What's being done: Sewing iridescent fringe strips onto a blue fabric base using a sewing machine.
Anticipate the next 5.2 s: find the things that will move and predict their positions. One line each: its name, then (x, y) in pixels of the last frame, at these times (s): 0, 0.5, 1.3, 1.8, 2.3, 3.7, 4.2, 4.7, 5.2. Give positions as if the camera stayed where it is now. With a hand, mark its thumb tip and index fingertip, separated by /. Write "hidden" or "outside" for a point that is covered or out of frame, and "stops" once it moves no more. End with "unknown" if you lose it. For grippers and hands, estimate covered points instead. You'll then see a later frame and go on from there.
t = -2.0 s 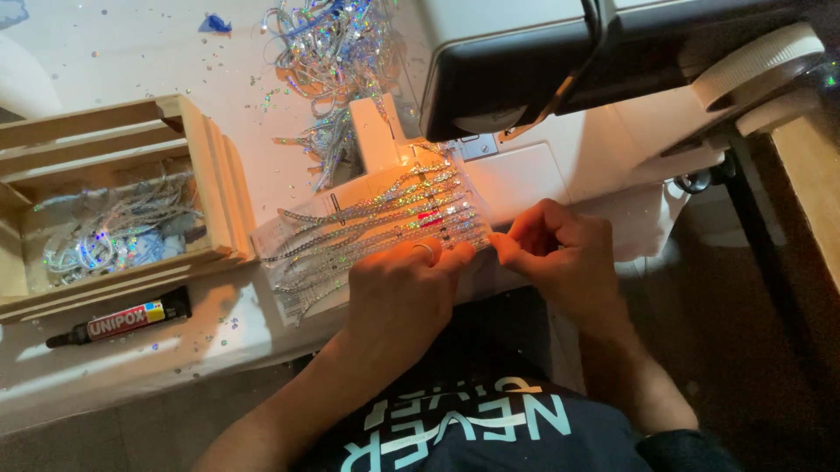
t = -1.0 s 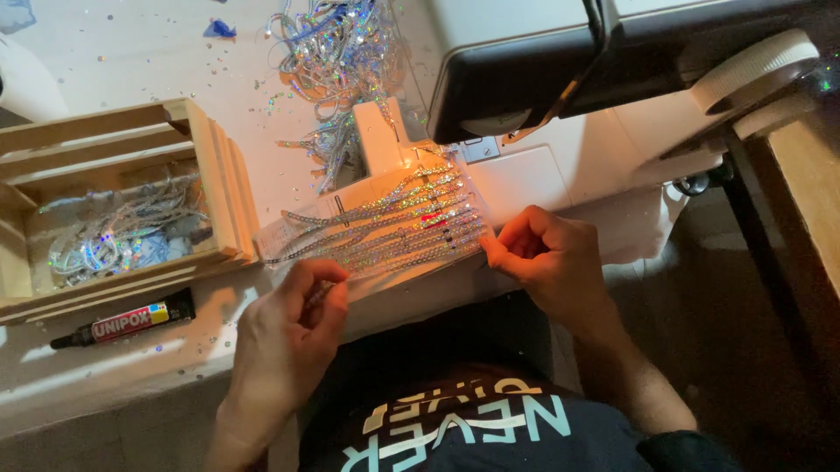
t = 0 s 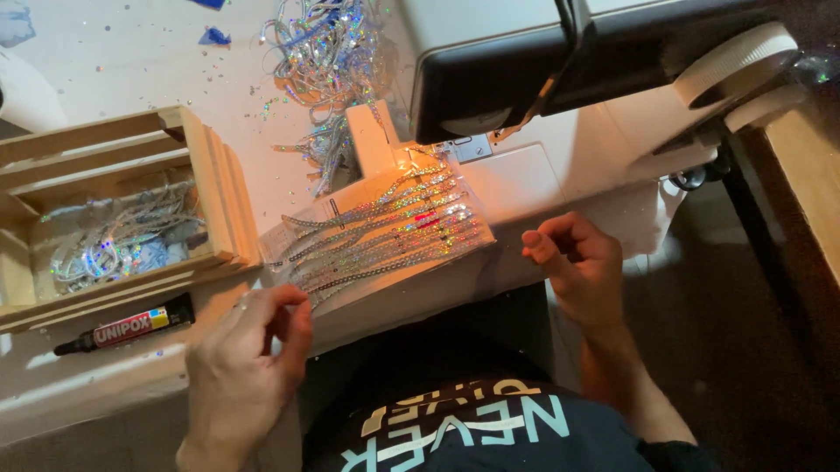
blue fabric band with iridescent fringe: (383, 229) (383, 229) (383, 229) (383, 229) (385, 226) (391, 227) (433, 218) (440, 226) (444, 227)
left hand: (305, 305)/(301, 305) (488, 269)/(463, 277) (506, 255)/(481, 270) (501, 264)/(470, 283) (500, 263)/(471, 274) (490, 275)/(464, 293) (453, 223)/(459, 201) (434, 206)/(464, 170) (447, 205)/(456, 184)
right hand: (527, 238)/(534, 243) (496, 260)/(504, 252) (498, 270)/(506, 267) (499, 276)/(507, 267) (493, 252)/(489, 250) (493, 268)/(493, 255) stops

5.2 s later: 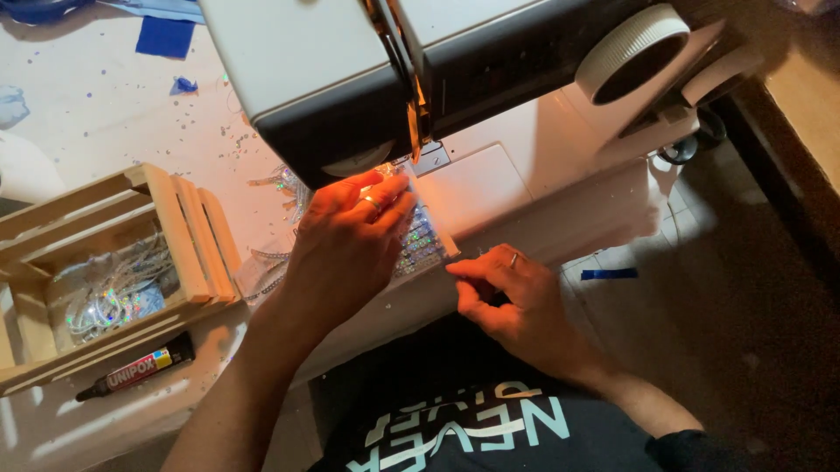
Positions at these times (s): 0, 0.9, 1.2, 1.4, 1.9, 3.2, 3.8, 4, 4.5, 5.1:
blue fabric band with iridescent fringe: (413, 240) (411, 239) (418, 239) (419, 240) (414, 241) (394, 204) (396, 207) (396, 204) (355, 222) (355, 224)
left hand: (402, 223)/(409, 200) (396, 232)/(405, 202) (407, 240)/(409, 211) (412, 245)/(410, 217) (405, 229)/(399, 217) (431, 270)/(419, 243) (435, 278)/(416, 237) (437, 276)/(417, 235) (443, 291)/(432, 269) (434, 281)/(430, 257)

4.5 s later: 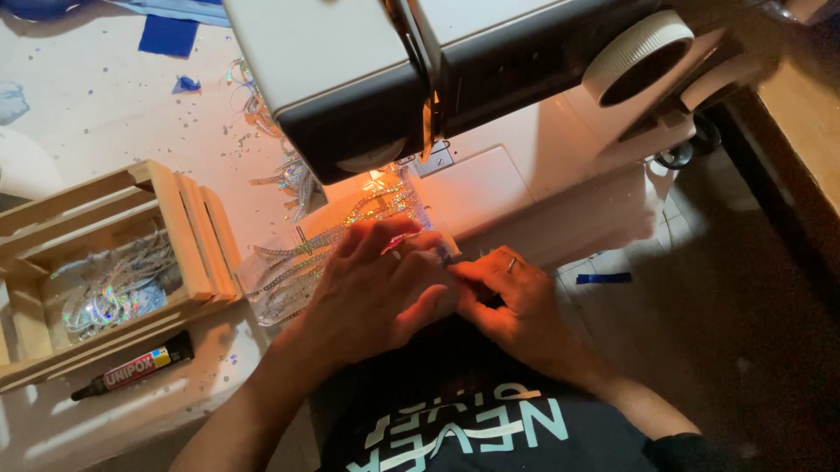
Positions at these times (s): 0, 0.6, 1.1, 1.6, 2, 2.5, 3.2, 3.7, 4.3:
blue fabric band with iridescent fringe: (361, 220) (361, 221) (360, 224) (350, 239) (348, 237) (403, 235) (412, 237) (402, 236) (417, 239)
left hand: (447, 290)/(435, 268) (437, 280)/(435, 256) (437, 284)/(430, 248) (433, 289)/(443, 271) (430, 291)/(440, 269) (392, 234)/(389, 215) (398, 215)/(396, 194) (381, 218)/(383, 216) (413, 232)/(396, 220)
right hand: (456, 281)/(455, 273) (456, 283)/(454, 273) (459, 284)/(454, 274) (456, 288)/(458, 281) (448, 267)/(444, 270) stops

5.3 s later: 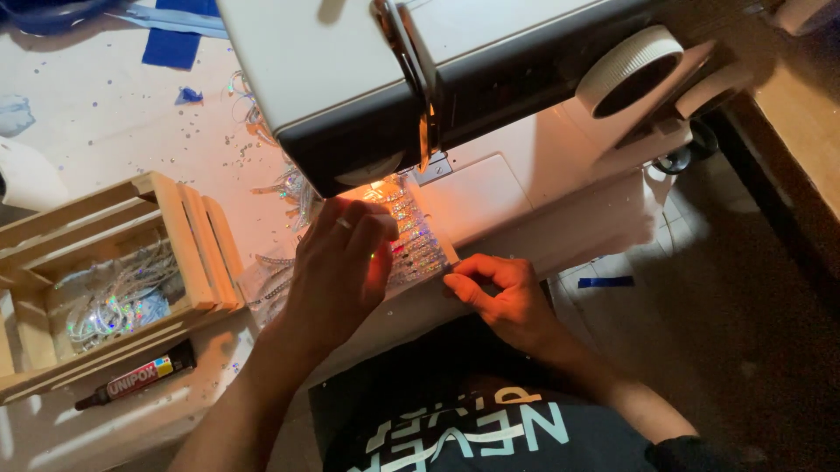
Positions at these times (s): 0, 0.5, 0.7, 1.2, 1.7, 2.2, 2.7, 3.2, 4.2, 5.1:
blue fabric band with iridescent fringe: (408, 245) (409, 247) (407, 250) (406, 250) (415, 253) (352, 236) (353, 249) (353, 250) (353, 251) (343, 238)
clear plastic packet with printed card: (340, 264) (340, 264) (340, 264) (340, 264) (340, 264) (340, 264) (340, 264) (340, 264) (340, 264) (432, 247)
left hand: (388, 237)/(392, 238) (447, 294)/(400, 213) (455, 291)/(404, 205) (448, 294)/(399, 213) (452, 301)/(402, 239) (463, 326)/(423, 264) (469, 339)/(437, 279) (453, 317)/(449, 294) (465, 280)/(451, 273) (425, 246)/(426, 243)
right hand: (447, 276)/(451, 291) (448, 280)/(447, 289) (448, 282)/(445, 288) (447, 282)/(450, 292) (448, 284)/(450, 291) (447, 283)/(451, 292) (447, 283)/(448, 289) (449, 284)/(444, 288) (477, 275)/(480, 309) (450, 254)/(448, 278)

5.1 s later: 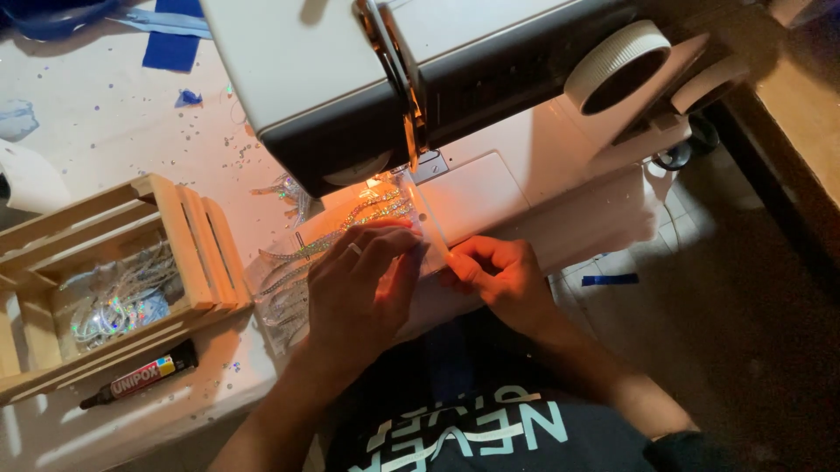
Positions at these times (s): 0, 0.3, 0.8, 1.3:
blue fabric band with iridescent fringe: (337, 237) (368, 206) (339, 243) (332, 244)
clear plastic packet with printed card: (424, 245) (417, 246) (395, 252) (388, 261)
left hand: (419, 245)/(420, 242) (402, 231)/(408, 226) (378, 207)/(380, 210) (371, 204)/(368, 206)
right hand: (446, 252)/(445, 276) (445, 253)/(445, 277) (444, 254)/(447, 280) (451, 273)/(454, 290)

